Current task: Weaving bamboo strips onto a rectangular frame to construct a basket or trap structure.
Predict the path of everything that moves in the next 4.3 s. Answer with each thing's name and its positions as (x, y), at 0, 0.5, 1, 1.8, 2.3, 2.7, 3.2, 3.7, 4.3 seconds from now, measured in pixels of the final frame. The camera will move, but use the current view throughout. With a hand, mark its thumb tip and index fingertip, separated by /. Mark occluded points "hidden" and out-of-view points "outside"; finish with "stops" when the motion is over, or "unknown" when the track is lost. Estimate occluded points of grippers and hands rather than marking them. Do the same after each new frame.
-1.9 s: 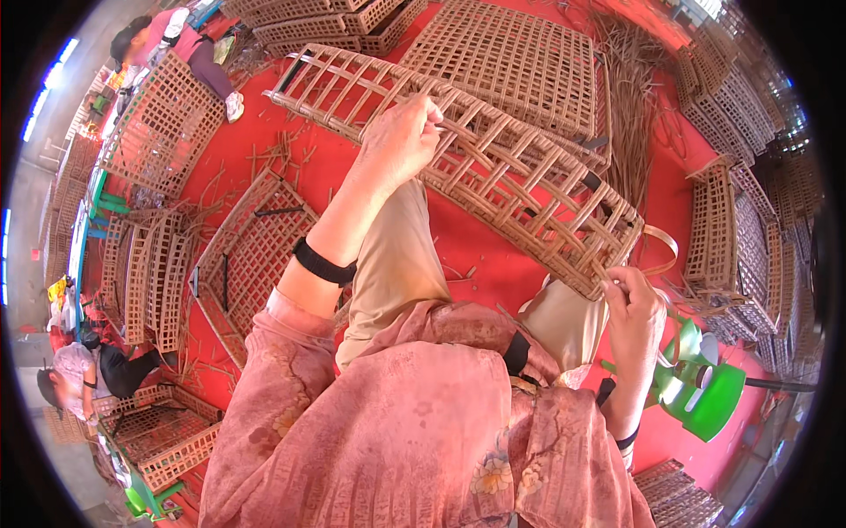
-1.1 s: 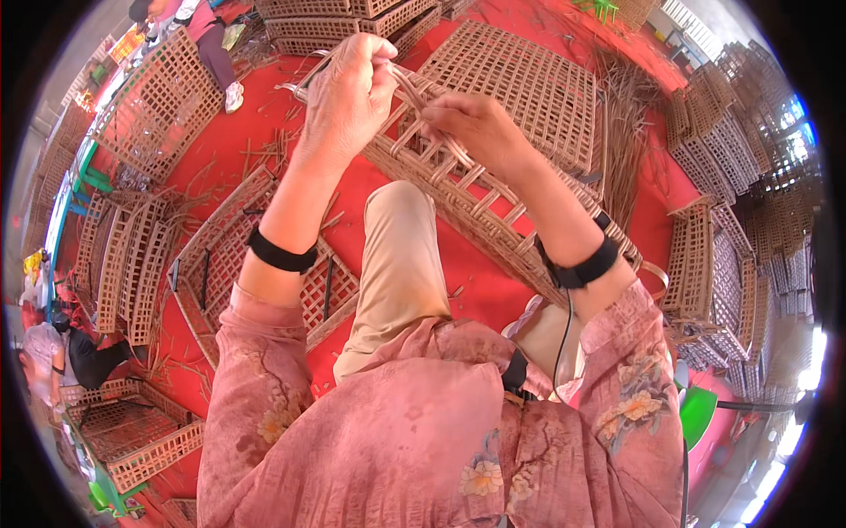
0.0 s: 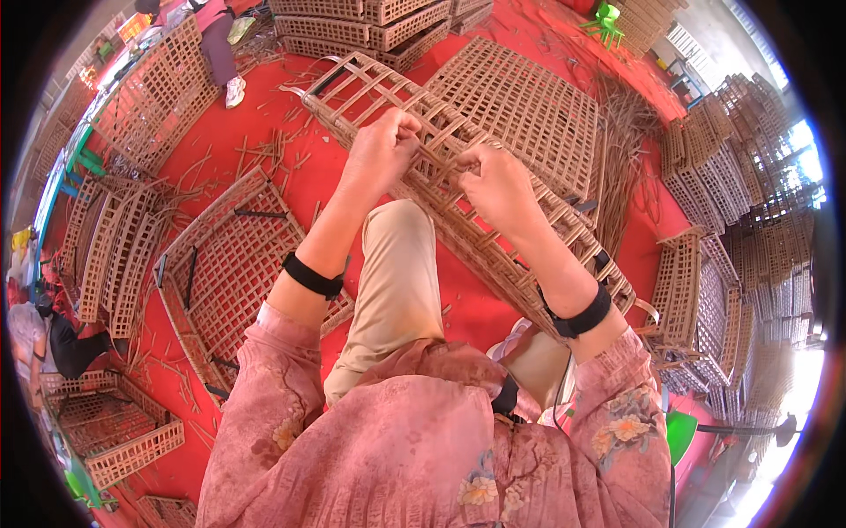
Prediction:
rectangular woven basket frame: (465, 194) (457, 189) (458, 188) (436, 180) (436, 175) (442, 173) (439, 169) (434, 169) (457, 192)
flat brown weaving strip: (439, 161) (433, 160) (428, 141) (396, 123) (394, 119) (372, 103) (371, 98) (363, 100) (337, 106)
left hand: (413, 141)/(412, 129) (409, 140)/(410, 133) (397, 120)/(405, 114) (381, 113)/(385, 109) (365, 105)/(372, 97) (348, 89)/(346, 81) (349, 83)/(347, 69) (337, 83)/(347, 82) (249, 29)/(249, 27)
right hand: (465, 175)/(462, 175) (462, 173)/(456, 167) (460, 164)/(455, 158) (405, 115)/(418, 135) (410, 132)/(416, 145) (391, 117)/(400, 122) (390, 107)/(395, 111) (363, 121)/(390, 116) (452, 291)/(447, 251)

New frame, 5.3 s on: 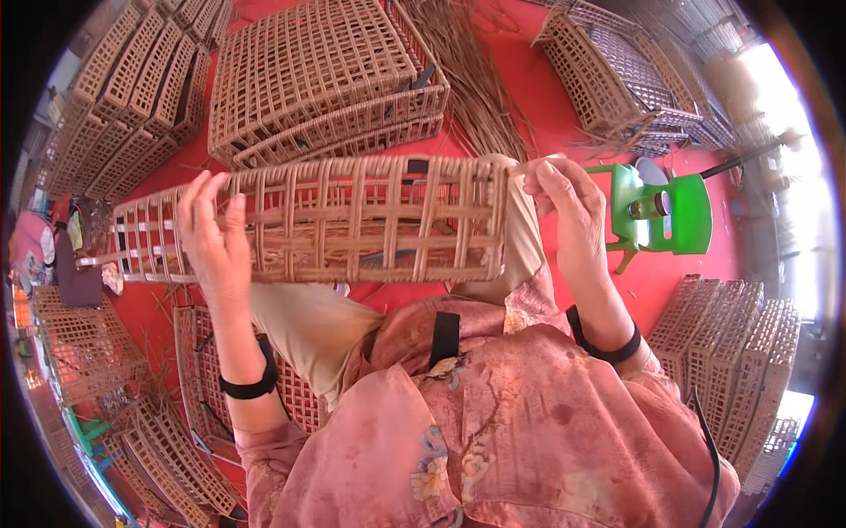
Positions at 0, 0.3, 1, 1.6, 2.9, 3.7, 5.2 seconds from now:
rectangular woven basket frame: (337, 219) (343, 212) (339, 206) (374, 209) (374, 209) (346, 209) (331, 211)
flat brown weaving strip: (522, 166) (527, 158) (558, 130) (493, 136) (518, 230) (504, 184) (467, 176)
left hand: (237, 196)/(222, 176) (307, 177)/(286, 149) (298, 170)/(281, 146) (402, 149)/(392, 103) (474, 239)/(459, 237) (443, 187)/(439, 175) (331, 184)/(326, 176)
right hand: (535, 171)/(523, 171) (575, 158)/(559, 165) (649, 102)/(645, 95) (516, 155)/(529, 127) (545, 238)/(545, 226) (549, 189)/(566, 192) (526, 178)/(531, 172)

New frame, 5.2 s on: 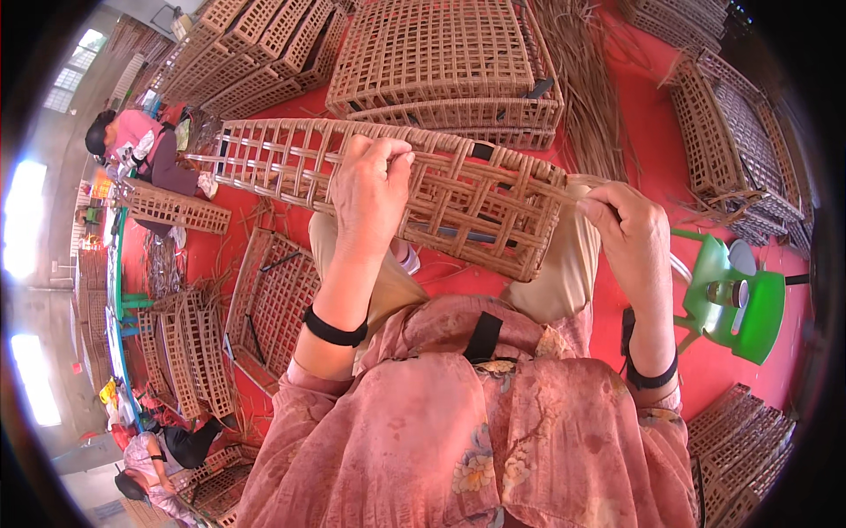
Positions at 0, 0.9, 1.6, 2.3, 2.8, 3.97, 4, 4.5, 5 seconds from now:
rectangular woven basket frame: (403, 182) (392, 183) (389, 179) (378, 177) (380, 177) (390, 180) (392, 178) (387, 169) (455, 133)
flat brown weaving strip: (529, 185) (523, 184) (500, 179) (484, 177) (487, 178) (571, 203) (577, 207) (606, 212) (676, 133)
left hand: (407, 159)/(405, 151) (360, 143)/(357, 139) (344, 140)/(337, 129) (317, 143)/(318, 139) (311, 129)/(307, 123) (289, 135)/(283, 127) (281, 133)/(275, 126) (237, 136)/(233, 122) (264, 133)/(261, 124)
right hand: (585, 204)/(594, 200) (586, 197)/(592, 191) (551, 191)/(558, 189) (554, 197)/(560, 190) (543, 187)/(553, 185) (551, 249)/(563, 240) (550, 249)/(564, 239) (527, 218)/(551, 188) (662, 152)/(655, 133)

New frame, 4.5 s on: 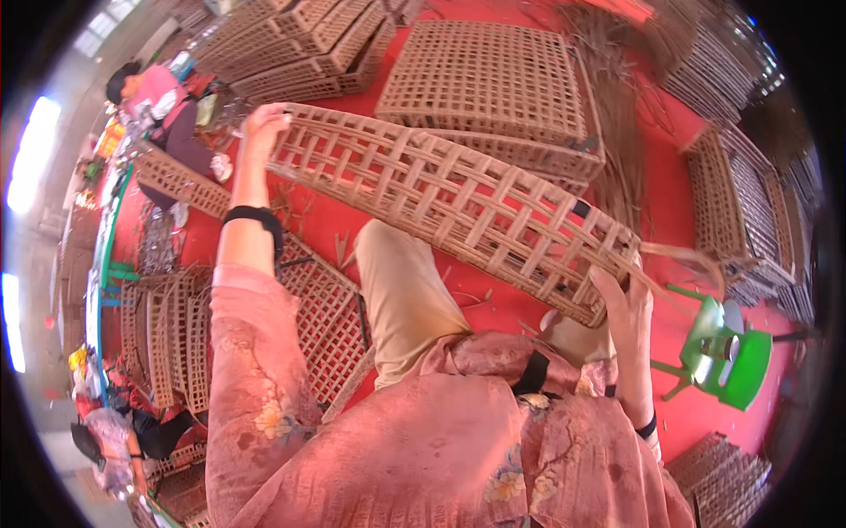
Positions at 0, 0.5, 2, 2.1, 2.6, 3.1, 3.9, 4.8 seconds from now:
rectangular woven basket frame: (456, 195) (531, 176) (589, 290) (589, 290) (573, 215) (565, 216) (556, 213) (539, 212)
flat brown weaving strip: (634, 268) (709, 210) (701, 240) (698, 161) (609, 230) (584, 211) (548, 185) (520, 187)
left hand: (287, 121)/(284, 105) (326, 125)/(323, 114) unknown
right hand: (599, 271)/(617, 246) (696, 225)/(692, 207) (816, 270)/(767, 237) (778, 216)/(758, 206) (655, 268)/(652, 272) (643, 245)/(641, 250) (603, 202)/(599, 202) (556, 184)/(555, 189)

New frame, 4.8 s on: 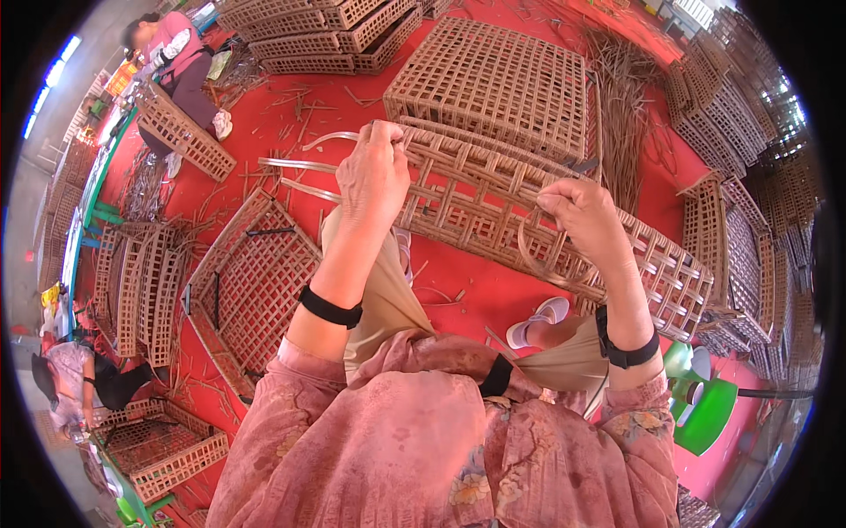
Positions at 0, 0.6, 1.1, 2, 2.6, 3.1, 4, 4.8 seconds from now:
rectangular woven basket frame: (522, 218) (513, 212) (519, 209) (514, 214) (513, 214) (512, 215) (475, 242) (470, 231)
flat brown weaving strip: (509, 191) (526, 176) (357, 128) (401, 134) (404, 139) (402, 130) (381, 146) hidden
left hand: (401, 146)/(397, 138) (327, 110)/(329, 108) (233, 88)/(232, 80) (385, 138)/(386, 122) (385, 134)/(378, 134) (382, 120)/(379, 118) (338, 117)/(338, 116) (436, 166)/(452, 153)
right hand: (546, 196)/(544, 200) (599, 182)/(590, 152) (542, 193)/(545, 163) (438, 144)/(443, 143) (428, 147)/(433, 133) (418, 142)/(436, 138) (424, 163)/(442, 175) (487, 187)/(495, 179)

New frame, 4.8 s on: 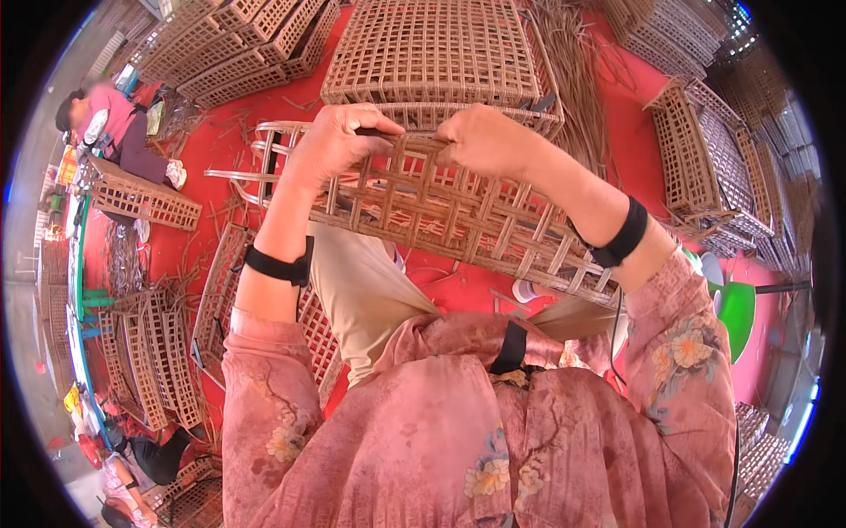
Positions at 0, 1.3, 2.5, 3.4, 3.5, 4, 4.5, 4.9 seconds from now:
rectangular woven basket frame: (443, 205) (503, 217) (540, 230) (550, 223) (544, 227) (495, 201) (464, 177) (426, 150)
left hand: (387, 150)/(400, 131) (510, 189)/(535, 163) (594, 209)/(610, 191) (611, 212)/(627, 196) (611, 211)/(624, 198) (603, 290)/(637, 244) (418, 225)/(385, 165) (319, 148)/(284, 120)
right hand: (446, 155)/(453, 144) (592, 213)/(598, 184) (633, 226)/(636, 203) (651, 233)/(656, 214) (650, 229)/(655, 213) (665, 220)/(656, 201) (674, 214)/(652, 190) (684, 142)/(642, 113)

